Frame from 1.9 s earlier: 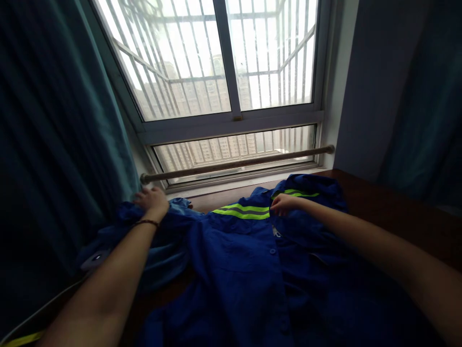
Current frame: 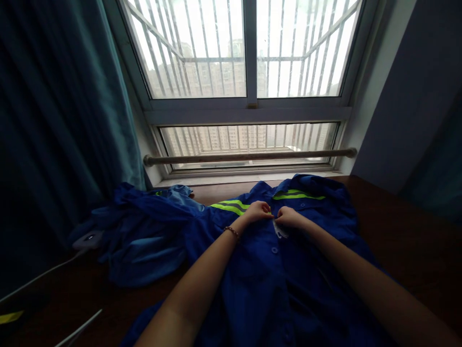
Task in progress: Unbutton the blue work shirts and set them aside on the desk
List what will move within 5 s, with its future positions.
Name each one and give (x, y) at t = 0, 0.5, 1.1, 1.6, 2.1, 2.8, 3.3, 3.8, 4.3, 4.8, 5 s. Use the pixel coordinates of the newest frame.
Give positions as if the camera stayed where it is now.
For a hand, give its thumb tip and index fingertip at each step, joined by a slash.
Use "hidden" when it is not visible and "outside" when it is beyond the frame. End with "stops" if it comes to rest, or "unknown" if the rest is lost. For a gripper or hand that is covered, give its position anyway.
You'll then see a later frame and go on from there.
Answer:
left hand: (273, 218)/(270, 214) (271, 221)/(267, 218) (277, 214)/(273, 214) (276, 211)/(270, 213) (274, 208)/(271, 213) (272, 219)/(272, 217) (272, 219)/(271, 220) (270, 220)/(271, 221) (270, 212)/(271, 213) (271, 208)/(269, 210) (271, 207)/(268, 210)
right hand: (276, 222)/(278, 223) (276, 227)/(277, 225) (283, 237)/(278, 229) (285, 242)/(281, 238) (276, 228)/(278, 230) (274, 214)/(273, 216) (274, 214)/(271, 215) (274, 213)/(271, 215) (278, 211)/(271, 209) (278, 215)/(269, 209) (277, 215)/(268, 209)

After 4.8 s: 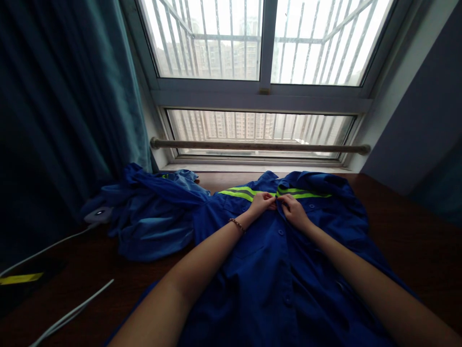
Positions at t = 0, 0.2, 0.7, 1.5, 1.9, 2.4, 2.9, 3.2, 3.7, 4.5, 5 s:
dark blue work shirt with neon reflective stripes: (283, 258) (283, 258) (284, 258) (283, 256) (282, 247) (282, 248) (283, 251) (283, 253) (282, 248) stops

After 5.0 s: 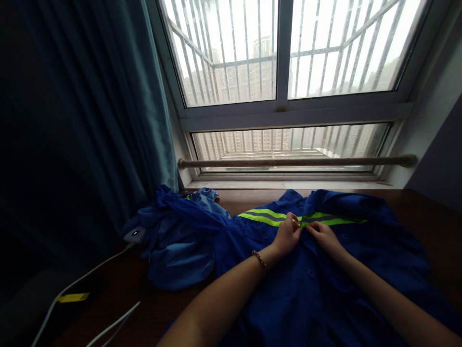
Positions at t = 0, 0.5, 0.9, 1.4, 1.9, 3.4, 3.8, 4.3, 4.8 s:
dark blue work shirt with neon reflective stripes: (313, 283) (313, 287) (306, 283) (306, 290) (308, 297) (319, 291) stops
left hand: (302, 230)/(300, 223) (302, 235)/(304, 224) (292, 223)/(294, 216) (298, 238)/(300, 235) (304, 256)/(300, 254) (311, 241)/(305, 236) (312, 243)/(308, 240) (313, 237)/(304, 238) (307, 237)/(300, 231)
right hand: (307, 226)/(307, 231) (306, 226)/(308, 232) (297, 230)/(300, 228) (315, 256)/(308, 250) (308, 254)/(308, 248) (315, 240)/(307, 237) (315, 241)/(309, 239) stops

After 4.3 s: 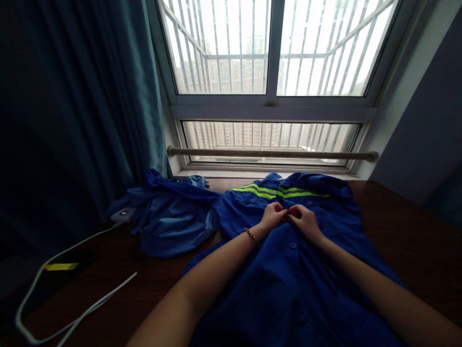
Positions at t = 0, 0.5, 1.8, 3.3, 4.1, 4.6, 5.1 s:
dark blue work shirt with neon reflective stripes: (293, 253) (293, 253) (293, 253) (283, 246) (287, 249) (286, 249) (288, 245)
left hand: (291, 210)/(284, 212) (286, 211)/(281, 207) (288, 217)/(285, 210) (287, 215)/(279, 207) (285, 235)/(290, 231) (289, 238)/(285, 232) (291, 226)/(291, 216)
right hand: (290, 214)/(289, 212) (290, 211)/(290, 213) (289, 212)/(292, 220) (301, 214)/(295, 214) (306, 210)/(301, 208) (306, 209)/(299, 208) (300, 214)/(295, 217)

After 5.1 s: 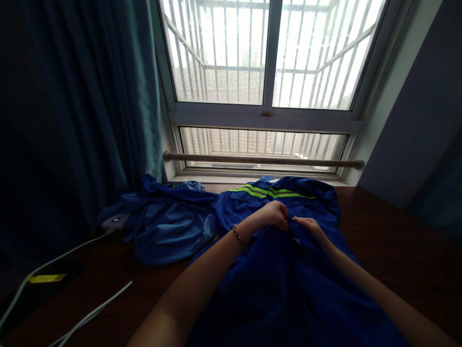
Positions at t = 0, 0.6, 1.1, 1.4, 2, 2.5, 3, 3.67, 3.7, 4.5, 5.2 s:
dark blue work shirt with neon reflective stripes: (285, 249) (285, 247) (285, 248) (283, 248) (276, 254) (277, 255) (277, 256) (280, 249) (280, 246) (286, 236) (285, 244)
left hand: (288, 230)/(288, 221) (289, 221)/(289, 212) (291, 224)/(289, 216) (285, 224)/(284, 214) (273, 243)/(269, 230) (278, 244)/(271, 230) (277, 244)/(272, 234) (274, 235)/(278, 218) (273, 233)/(278, 216) (278, 241)/(283, 230) (280, 237)/(277, 234)
right hand: (296, 218)/(291, 222) (296, 220)/(292, 218) (289, 223)/(292, 224) (288, 226)/(291, 227) (280, 241)/(279, 243) (279, 236)/(281, 241) (279, 234)/(281, 242) (288, 241)/(288, 239) (290, 239)/(289, 237) (324, 221)/(319, 220) (302, 236)/(286, 230)

